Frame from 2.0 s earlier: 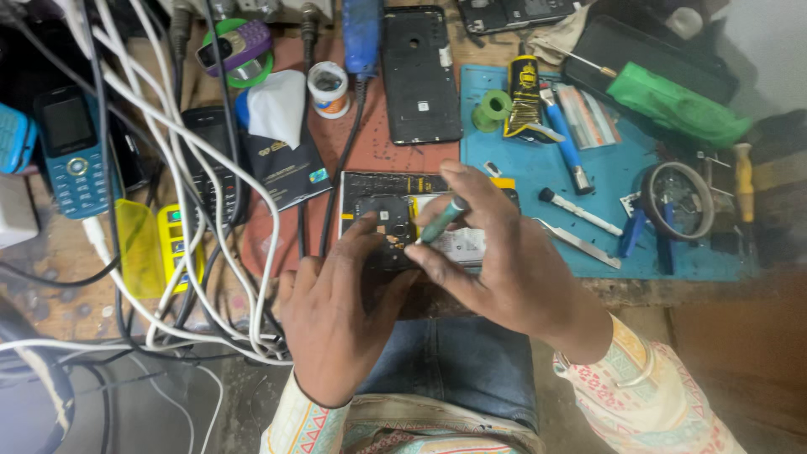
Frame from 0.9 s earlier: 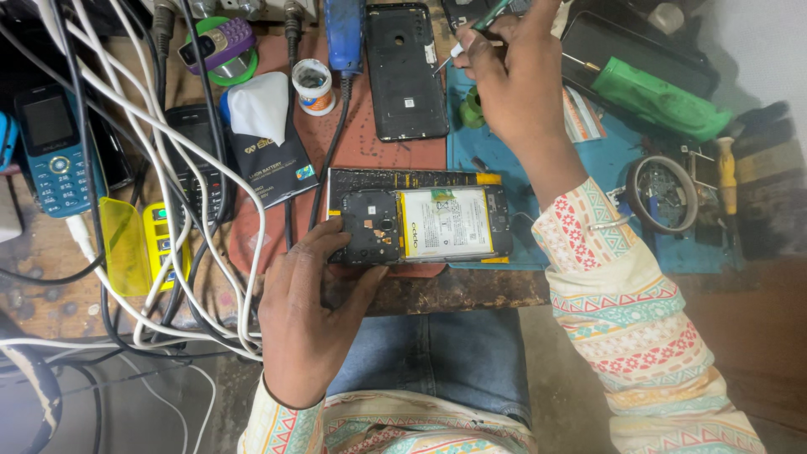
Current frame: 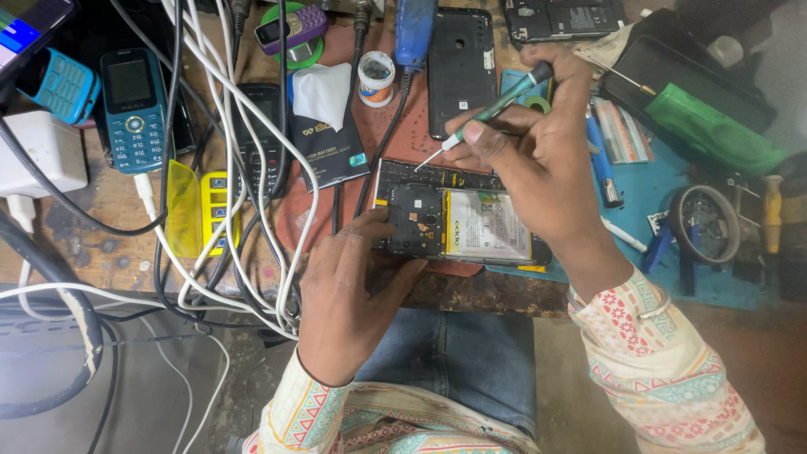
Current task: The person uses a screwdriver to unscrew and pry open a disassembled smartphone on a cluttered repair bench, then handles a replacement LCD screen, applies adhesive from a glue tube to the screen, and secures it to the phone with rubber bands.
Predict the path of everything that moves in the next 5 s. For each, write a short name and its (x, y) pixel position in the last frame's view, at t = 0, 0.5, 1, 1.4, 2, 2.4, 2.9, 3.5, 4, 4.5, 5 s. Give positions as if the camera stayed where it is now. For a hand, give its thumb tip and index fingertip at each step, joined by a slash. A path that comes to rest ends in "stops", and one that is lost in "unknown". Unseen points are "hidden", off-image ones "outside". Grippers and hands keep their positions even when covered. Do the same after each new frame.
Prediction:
green precision screwdriver: (489, 112) (465, 139) (460, 165) (448, 185) (429, 187) (413, 189) (413, 195) (550, 32) (562, 37) (490, 190) (606, 43)
left hand: (417, 264)/(387, 228) (419, 264)/(374, 214) (419, 262)/(374, 212) (418, 265)/(375, 214) (421, 263)/(381, 217) (422, 261)/(385, 219) (420, 260)/(385, 216) (418, 262)/(382, 219) stops
right hand: (477, 123)/(525, 57) (456, 153)/(496, 86) (453, 178)/(487, 114) (424, 210)/(467, 131) (405, 221)/(430, 139) (400, 219)/(420, 136) (410, 227)/(414, 148) (549, 49)/outside (555, 53)/outside (478, 202)/(526, 128) (586, 60)/(669, 9)

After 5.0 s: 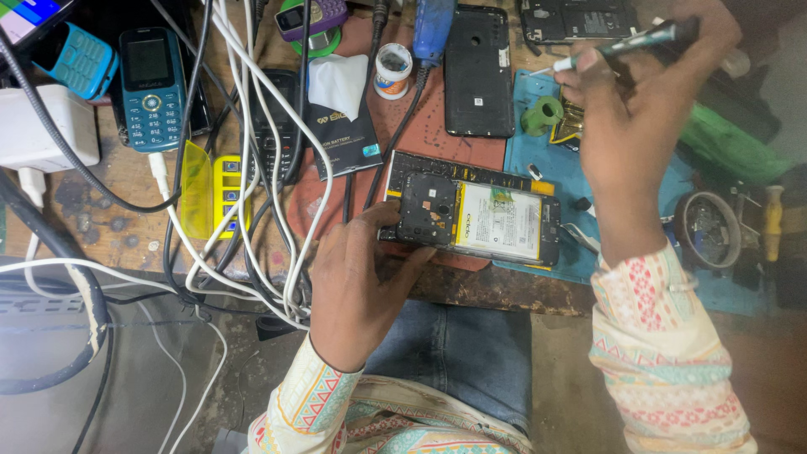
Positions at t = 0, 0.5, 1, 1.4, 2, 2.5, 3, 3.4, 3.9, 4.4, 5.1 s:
green precision screwdriver: (618, 49) (573, 39) (575, 42) (576, 52) (493, 61) (483, 127) (456, 250) (453, 263) (471, 276) (545, 216) (491, 202)
right hand: (598, 65)/(682, 19) (567, 57)/(638, 8) (567, 53)/(631, 10) (561, 61)/(625, 22) (483, 81)/outside (481, 146)/(510, 48) (461, 241)/(472, 176) (452, 244)/(452, 199) (446, 252)/(473, 189) (516, 226)/(523, 185) (471, 221)/(550, 169)

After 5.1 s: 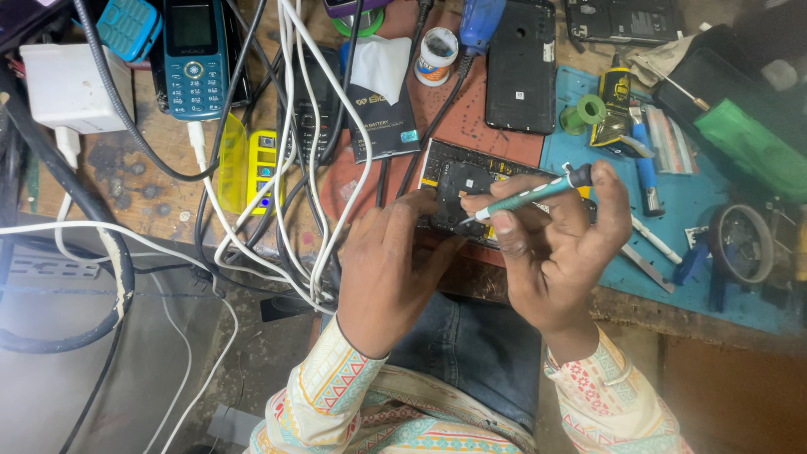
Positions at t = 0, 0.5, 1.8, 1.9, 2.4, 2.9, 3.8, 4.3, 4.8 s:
green precision screwdriver: (523, 198) (516, 201) (482, 211) (474, 203) (474, 208) (594, 16) (574, 16) (566, 13) (526, 25)
left hand: (457, 243)/(431, 206) (451, 248)/(435, 206) (447, 248)/(439, 213) (447, 247)/(438, 214) (441, 251)/(439, 214) (451, 242)/(435, 216) stops
right hand: (499, 217)/(591, 170) (490, 222)/(577, 178) (462, 230)/(501, 178) (460, 225)/(503, 173) (451, 235)/(501, 176) (627, 13)/outside (577, 19)/(617, 6) (554, 36)/(577, 6) (531, 46)/(562, 11)

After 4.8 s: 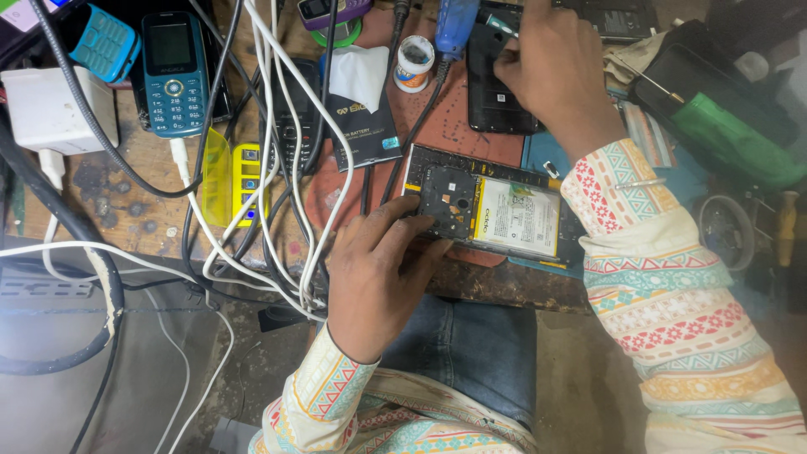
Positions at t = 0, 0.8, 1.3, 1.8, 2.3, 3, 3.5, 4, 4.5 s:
green precision screwdriver: (504, 29) (502, 38) (543, 82) (527, 138) (548, 130) (499, 166) (509, 175) (539, 120) (535, 126)
left hand: (442, 246)/(426, 220) (498, 257)/(437, 164) (493, 261)/(451, 175) (430, 273)/(417, 242) (431, 270)/(419, 235) (431, 272)/(420, 239) (433, 271)/(421, 238) (439, 271)/(433, 226) (437, 270)/(432, 230)
right hand: (511, 49)/(539, 14) (505, 53)/(533, 1) (538, 102)/(549, 30) (521, 149)/(517, 96) (535, 149)/(528, 137) (487, 182)/(499, 126) (497, 184)/(502, 131) (531, 145)/(588, 71) (524, 147)/(590, 84)

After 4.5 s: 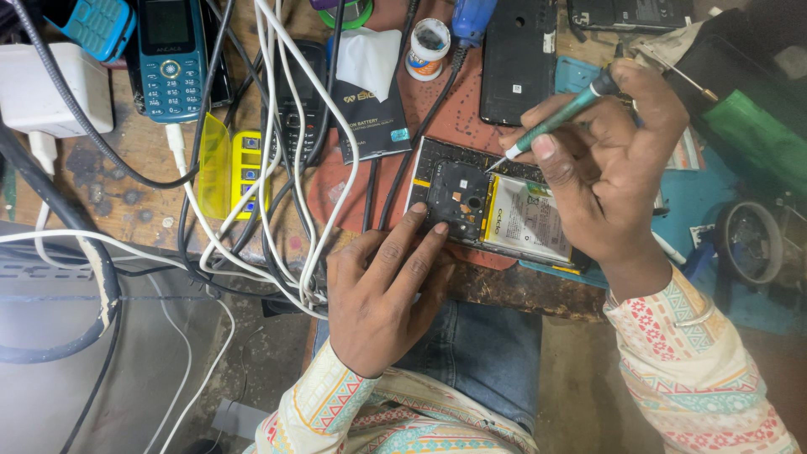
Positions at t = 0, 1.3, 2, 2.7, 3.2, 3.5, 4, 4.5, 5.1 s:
green precision screwdriver: (555, 121) (562, 119) (550, 123) (556, 122) (532, 136) (531, 130) (531, 130) (517, 132) (525, 128)
left hand: (443, 268)/(440, 227) (502, 266)/(461, 186) (505, 270)/(474, 171) (497, 260)/(463, 185) stops
right hand: (541, 142)/(620, 77) (545, 139)/(634, 78) (533, 146)/(608, 87) (537, 142)/(620, 81) (511, 167)/(583, 97) (511, 159)/(582, 88) (500, 162)/(575, 90) (501, 162)/(566, 91) (497, 158)/(572, 84)

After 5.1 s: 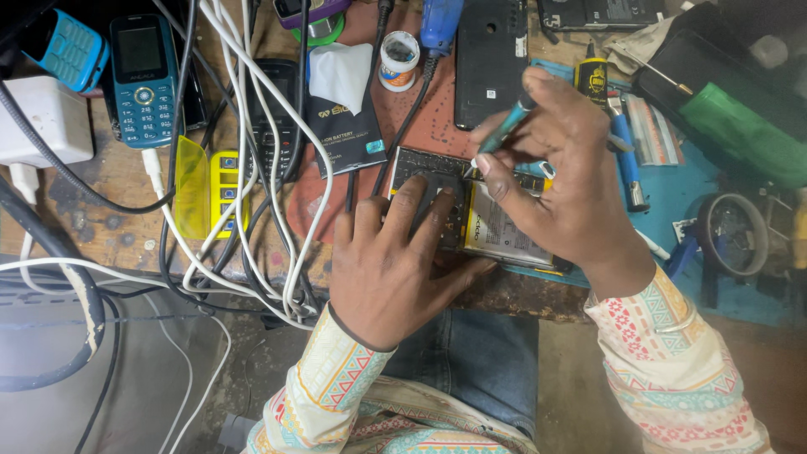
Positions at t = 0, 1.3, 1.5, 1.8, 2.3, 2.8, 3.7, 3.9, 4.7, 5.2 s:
green precision screwdriver: (501, 132) (511, 176) (505, 179) (504, 183) (491, 179) (511, 182) (495, 200) (498, 197) (498, 204) (484, 202)
left hand: (483, 266)/(445, 188) (484, 265)/(446, 190) (482, 265)/(445, 190) (480, 264)/(445, 190) (476, 262)/(446, 189) (476, 277)/(441, 199) (462, 256)/(445, 195) (450, 257)/(436, 193) (439, 251)/(428, 206) (439, 254)/(429, 205)
right hand: (477, 163)/(542, 87) (496, 206)/(567, 122) (485, 210)/(549, 124) (486, 209)/(545, 134) (479, 213)/(522, 136) (494, 213)/(569, 137) (473, 232)/(528, 159) (476, 228)/(536, 150) (477, 231)/(551, 164) (465, 231)/(527, 157)

